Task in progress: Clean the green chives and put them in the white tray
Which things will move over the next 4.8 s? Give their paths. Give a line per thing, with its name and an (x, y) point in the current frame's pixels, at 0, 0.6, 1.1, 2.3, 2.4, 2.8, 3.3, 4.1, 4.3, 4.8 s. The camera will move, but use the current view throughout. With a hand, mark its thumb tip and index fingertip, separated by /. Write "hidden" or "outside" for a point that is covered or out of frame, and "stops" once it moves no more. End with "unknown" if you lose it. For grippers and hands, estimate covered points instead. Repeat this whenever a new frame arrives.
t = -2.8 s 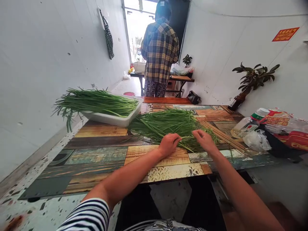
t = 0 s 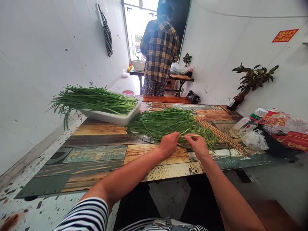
right hand: (184, 136)/(185, 137) (182, 138)/(182, 138) (192, 136)/(192, 137) (185, 134)/(184, 135) (186, 133)/(185, 135) (206, 127)/(203, 130) (204, 133)/(205, 138) (192, 139)/(195, 143) (190, 138)/(191, 142) (193, 139)/(194, 145)

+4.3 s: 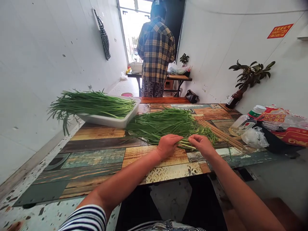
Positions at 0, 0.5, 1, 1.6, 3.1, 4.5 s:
right hand: (188, 139)/(190, 143) (192, 140)/(193, 145) (184, 120)/(181, 109) (180, 120)/(179, 115) (196, 145)/(193, 142) (195, 143)/(193, 147)

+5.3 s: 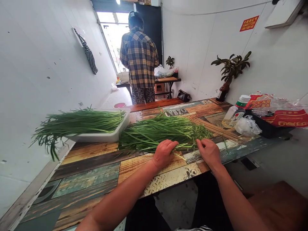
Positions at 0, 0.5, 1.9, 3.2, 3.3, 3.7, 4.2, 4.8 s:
right hand: (197, 140)/(198, 146) (189, 141)/(188, 142) (183, 144)/(183, 147) (187, 144)/(185, 145) (189, 142)/(187, 143) (189, 141)/(186, 140) (180, 147)/(181, 143) (183, 144)/(182, 145)

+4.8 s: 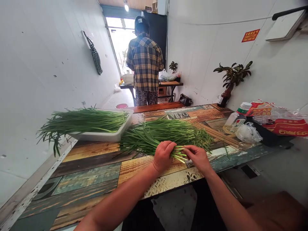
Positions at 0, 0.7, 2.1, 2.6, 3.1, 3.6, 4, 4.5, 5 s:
left hand: (175, 149)/(176, 145) (180, 152)/(180, 150) (181, 153)/(179, 152) (178, 150)/(180, 147) (180, 153)/(180, 150) (178, 150)/(179, 148) (178, 151)/(179, 148) (179, 152)/(179, 150) (180, 153)/(179, 150)
right hand: (185, 147)/(183, 148) (187, 149)/(186, 147) (191, 137)/(190, 137) (187, 151)/(186, 155) (182, 150)/(183, 154) (191, 142)/(191, 144) (185, 146)/(185, 150) (190, 144)/(189, 144) (183, 149)/(181, 151)

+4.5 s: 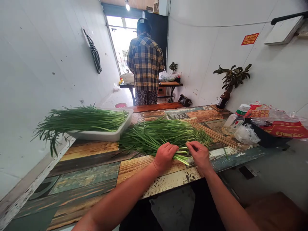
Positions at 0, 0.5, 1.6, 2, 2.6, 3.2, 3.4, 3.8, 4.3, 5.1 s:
left hand: (179, 152)/(178, 150) (180, 153)/(178, 150) (179, 151)/(181, 143) (181, 152)/(180, 149) (181, 153)/(180, 151) (181, 154)/(180, 152) (181, 153)/(180, 152) (181, 154)/(180, 151) (179, 152)/(179, 143) (178, 151)/(179, 147)
right hand: (189, 144)/(188, 144) (183, 149)/(181, 151) (188, 147)/(188, 148) (189, 143)/(189, 143) (185, 148)/(182, 150) (184, 147)/(183, 148) (192, 141)/(190, 147) (188, 136)/(187, 136) (189, 150)/(188, 151) (198, 139)/(195, 141)

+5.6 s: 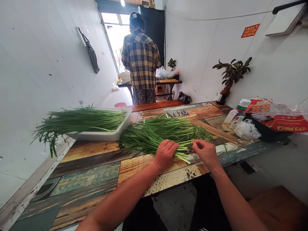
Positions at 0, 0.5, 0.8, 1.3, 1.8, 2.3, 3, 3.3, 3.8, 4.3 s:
left hand: (177, 148)/(179, 145) (176, 148)/(179, 145) (178, 149)/(179, 145) (178, 149)/(179, 146) (177, 149)/(179, 146) (180, 151)/(179, 147) stops
right hand: (193, 143)/(191, 144) (194, 143)/(192, 144) (192, 145)/(190, 144) (191, 146)/(190, 144) (193, 142)/(192, 143) (191, 144)/(190, 144) (185, 146)/(192, 156) (186, 147)/(193, 157) (191, 146)/(194, 156) (198, 140)/(198, 148)

